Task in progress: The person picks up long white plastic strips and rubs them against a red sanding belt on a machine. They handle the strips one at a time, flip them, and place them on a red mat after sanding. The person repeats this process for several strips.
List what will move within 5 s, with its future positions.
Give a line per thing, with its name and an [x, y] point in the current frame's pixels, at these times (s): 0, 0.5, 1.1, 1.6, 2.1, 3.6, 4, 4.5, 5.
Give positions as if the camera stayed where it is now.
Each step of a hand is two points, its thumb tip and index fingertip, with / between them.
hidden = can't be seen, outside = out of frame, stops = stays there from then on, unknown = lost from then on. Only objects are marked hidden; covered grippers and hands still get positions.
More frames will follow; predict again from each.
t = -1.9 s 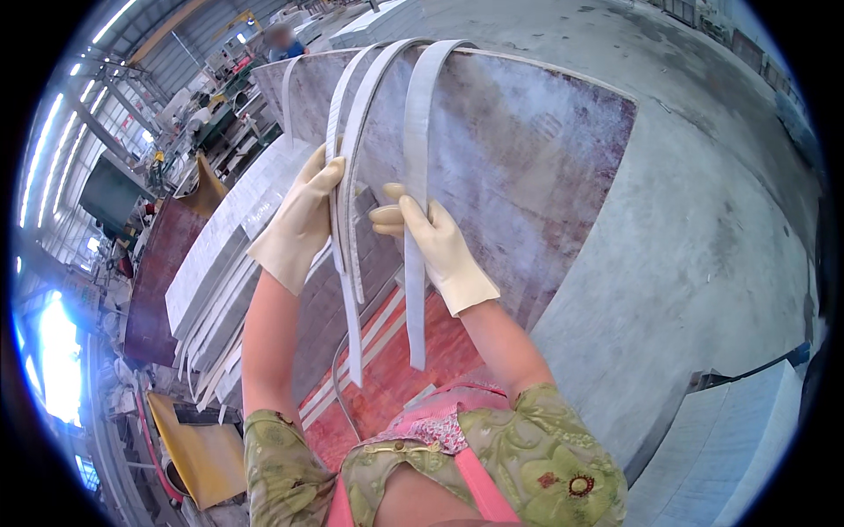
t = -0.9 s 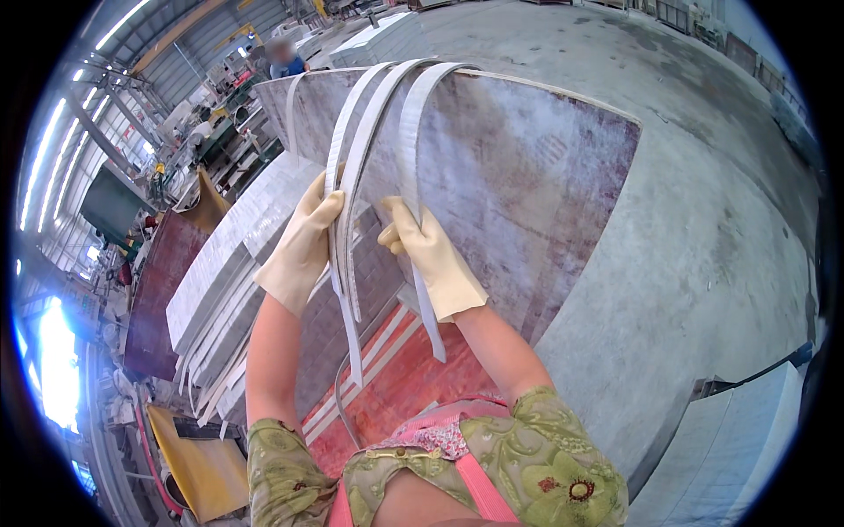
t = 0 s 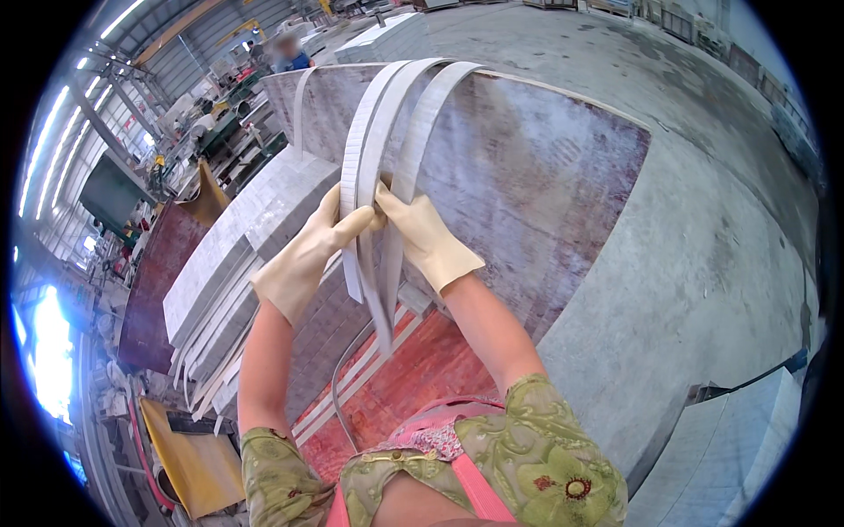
long white plastic strip: [407, 169] [401, 173] [407, 175] [398, 181] [403, 171] [409, 220] [398, 261] [359, 332] [397, 411]
shorter white plastic strip: [372, 165] [364, 169] [367, 173] [372, 178] [386, 177] [370, 209] [345, 262] [337, 323] [369, 407]
long white plastic strip: [365, 178] [355, 188] [362, 178] [359, 184] [358, 170] [355, 126] [355, 126] hidden hidden
curved white plastic strip: [353, 142] [342, 149] [360, 141] [355, 141] [355, 142] [323, 132] [323, 132] [323, 132] hidden
left hand: [375, 209]/[375, 187] [354, 210]/[341, 192] [377, 226]/[375, 197] [362, 222]/[365, 204] [363, 222]/[362, 200] [401, 327]/[339, 252] [330, 404]/[314, 361] [314, 454]/[314, 434] [323, 498]/[319, 489]
right hand: [377, 184]/[365, 179] [375, 187]/[377, 204] [380, 190]/[376, 209] [365, 198]/[363, 181] [384, 205]/[385, 200] [366, 252]/[364, 223] [372, 250]/[366, 235] [364, 244]/[364, 243] [398, 365]/[399, 361]

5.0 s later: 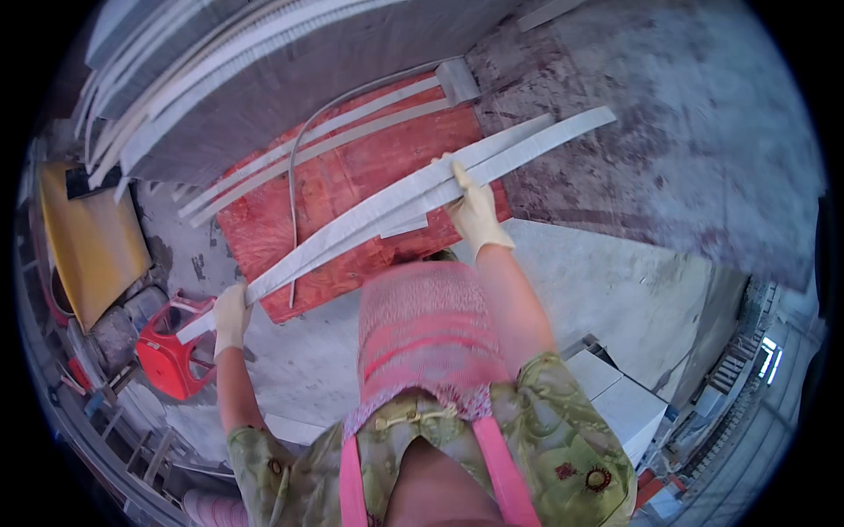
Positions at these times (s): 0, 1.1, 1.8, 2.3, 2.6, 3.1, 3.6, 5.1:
long white plastic strip: [402, 215] [343, 191] [348, 180] [333, 184] [335, 193] [347, 214] [354, 227] [370, 216]
shorter white plastic strip: [382, 202] [325, 185] [320, 172] [320, 172] [324, 181] [339, 199] [350, 207] [346, 165]
thin bent grey strip: [314, 119] [314, 119] [295, 140] [293, 153] [288, 159] hidden hidden [325, 111]
left hand: [247, 305]/[244, 291] [255, 235]/[249, 213] [292, 247]/[291, 251] [288, 256]/[286, 255] [276, 262]/[272, 258] [267, 191]/[261, 181] [229, 185]/[211, 168] [281, 207]/[278, 205]
right hand: [455, 164]/[450, 156] [420, 151]/[419, 153] [419, 145]/[416, 156] [351, 178]/[325, 153] [349, 187]/[329, 166] [347, 198]/[327, 192] [351, 203]/[331, 196] [435, 143]/[443, 131]

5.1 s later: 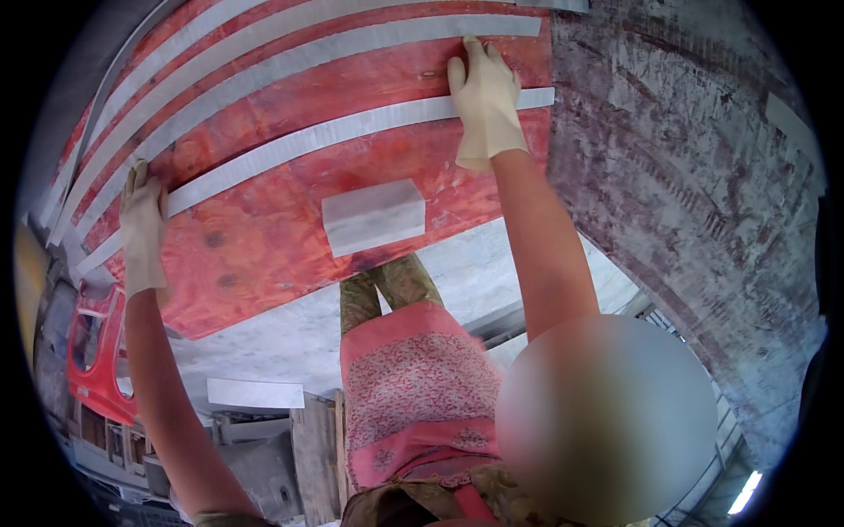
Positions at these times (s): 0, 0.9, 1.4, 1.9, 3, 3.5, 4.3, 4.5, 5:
long white plastic strip: [310, 138] [310, 138] [298, 135] [299, 127] [306, 121] [305, 104] stops
shorter white plastic strip: [270, 71] [288, 75] [290, 70] [290, 70] [290, 70] [296, 71] [302, 60] stops
left hand: [154, 187]/[150, 182] [224, 128]/[192, 104] [220, 188]/[196, 160] [227, 173]/[202, 148] [206, 182]/[187, 157] [224, 173]/[204, 136] unknown
right hand: [457, 60]/[474, 40] [456, 45]/[458, 11] [483, 126]/[493, 94] [468, 122]/[488, 89] [453, 100]/[478, 67] [443, 67]/[466, 37] [442, 60]/[466, 27] [441, 63]/[465, 29] [441, 59]/[468, 23]

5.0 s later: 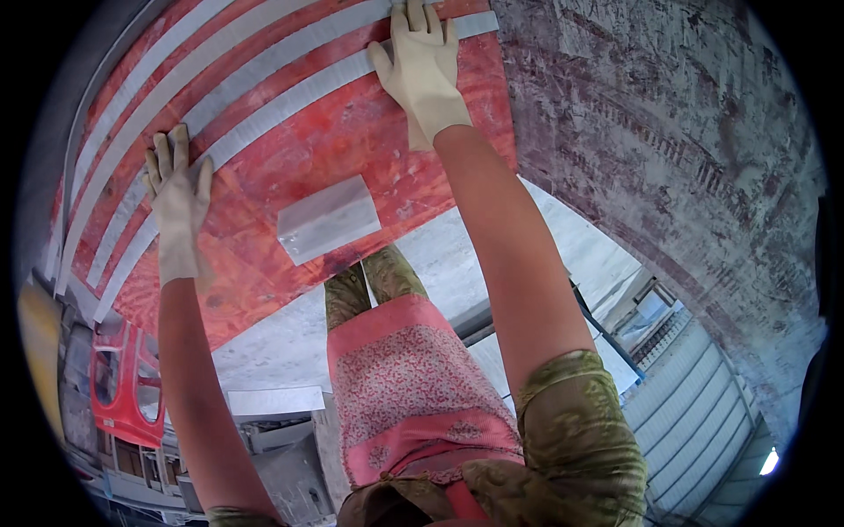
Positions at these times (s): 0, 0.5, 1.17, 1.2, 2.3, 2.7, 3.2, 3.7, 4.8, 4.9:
shorter white plastic strip: [251, 72] [252, 76] [225, 89] stops
left hand: [204, 160]/[182, 126] [205, 159]/[183, 125] [327, 320]/[317, 310] [326, 322]/[318, 313] [272, 324]/[284, 313] [257, 316]/[267, 299] [322, 354]/[324, 339] [317, 352]/[318, 336] unknown
right hand: [373, 45]/[395, 3] [371, 46]/[385, 4] [466, 269]/[470, 265] [471, 269]/[476, 267] [516, 472]/[521, 419] [645, 366]/[627, 316] [344, 252]/[307, 181] [328, 246]/[315, 181] [622, 232]/[600, 206] [724, 273]/[703, 231]

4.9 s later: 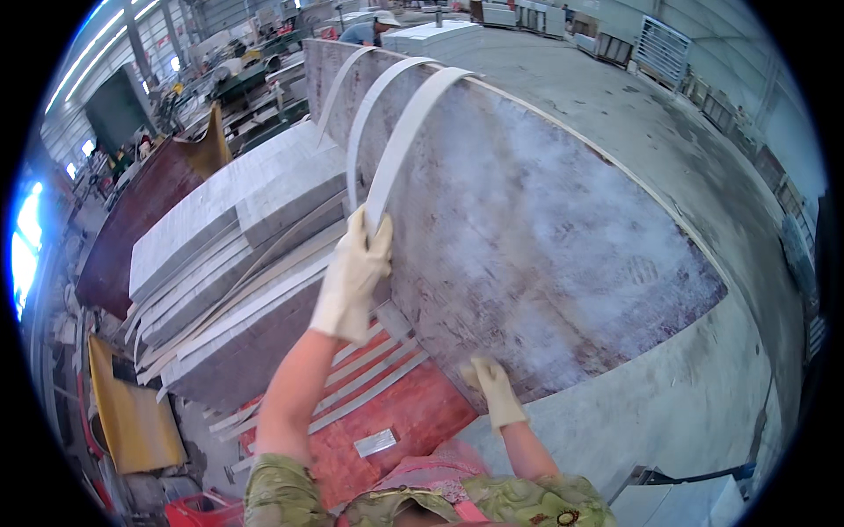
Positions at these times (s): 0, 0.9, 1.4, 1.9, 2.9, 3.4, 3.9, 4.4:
shorter white plastic strip: [350, 387] [350, 387] [350, 387] [350, 387] [329, 406] [357, 451] [381, 463] [380, 460]
long white plastic strip: [389, 171] [330, 437] [339, 409] [314, 420] [321, 412] [321, 412] [321, 412] [329, 405]
left hand: [383, 227]/[365, 210] [261, 488]/[254, 480] [267, 462]/[263, 454] [278, 455]/[276, 448] [300, 454]/[291, 445] [264, 441]/[282, 427] [298, 485]/[307, 486] [304, 430]/[296, 414]
right hand: [478, 364]/[469, 362] [389, 383]/[389, 385] [382, 372]/[383, 380] [345, 377]/[349, 371] [332, 389]/[335, 387] [365, 432]/[362, 430] [390, 431]/[395, 426] [384, 389]/[379, 379]

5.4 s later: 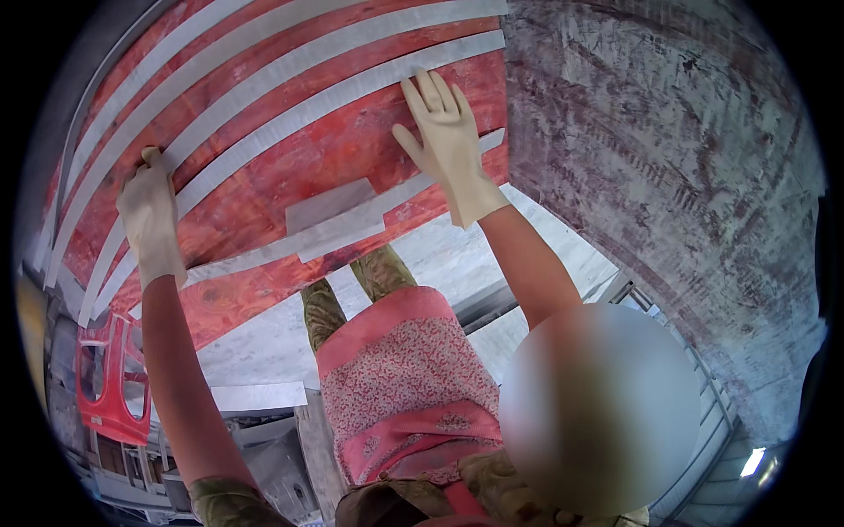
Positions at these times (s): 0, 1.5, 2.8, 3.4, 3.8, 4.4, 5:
shorter white plastic strip: [323, 231] [323, 231] [239, 98] [243, 67] [216, 90] [241, 73] [238, 80]
long white plastic strip: [244, 95] [247, 90] [284, 78] stops
grey-white rectangular block: [335, 219] [335, 219] [335, 219] [335, 219] [335, 219] [325, 217] [500, 37]
left hand: [158, 160]/[154, 164] [155, 161]/[147, 158] [154, 200]/[152, 194] [177, 158]/[171, 151] [183, 147]/[173, 154] [198, 148]/[185, 162] [200, 150]/[187, 169]
right hand: [399, 120]/[413, 70] [403, 88]/[420, 46] [407, 30]/[406, 16] [395, 1]/outside [342, 240]/[317, 176] [327, 221]/[314, 197] [477, 59]/[525, 48]

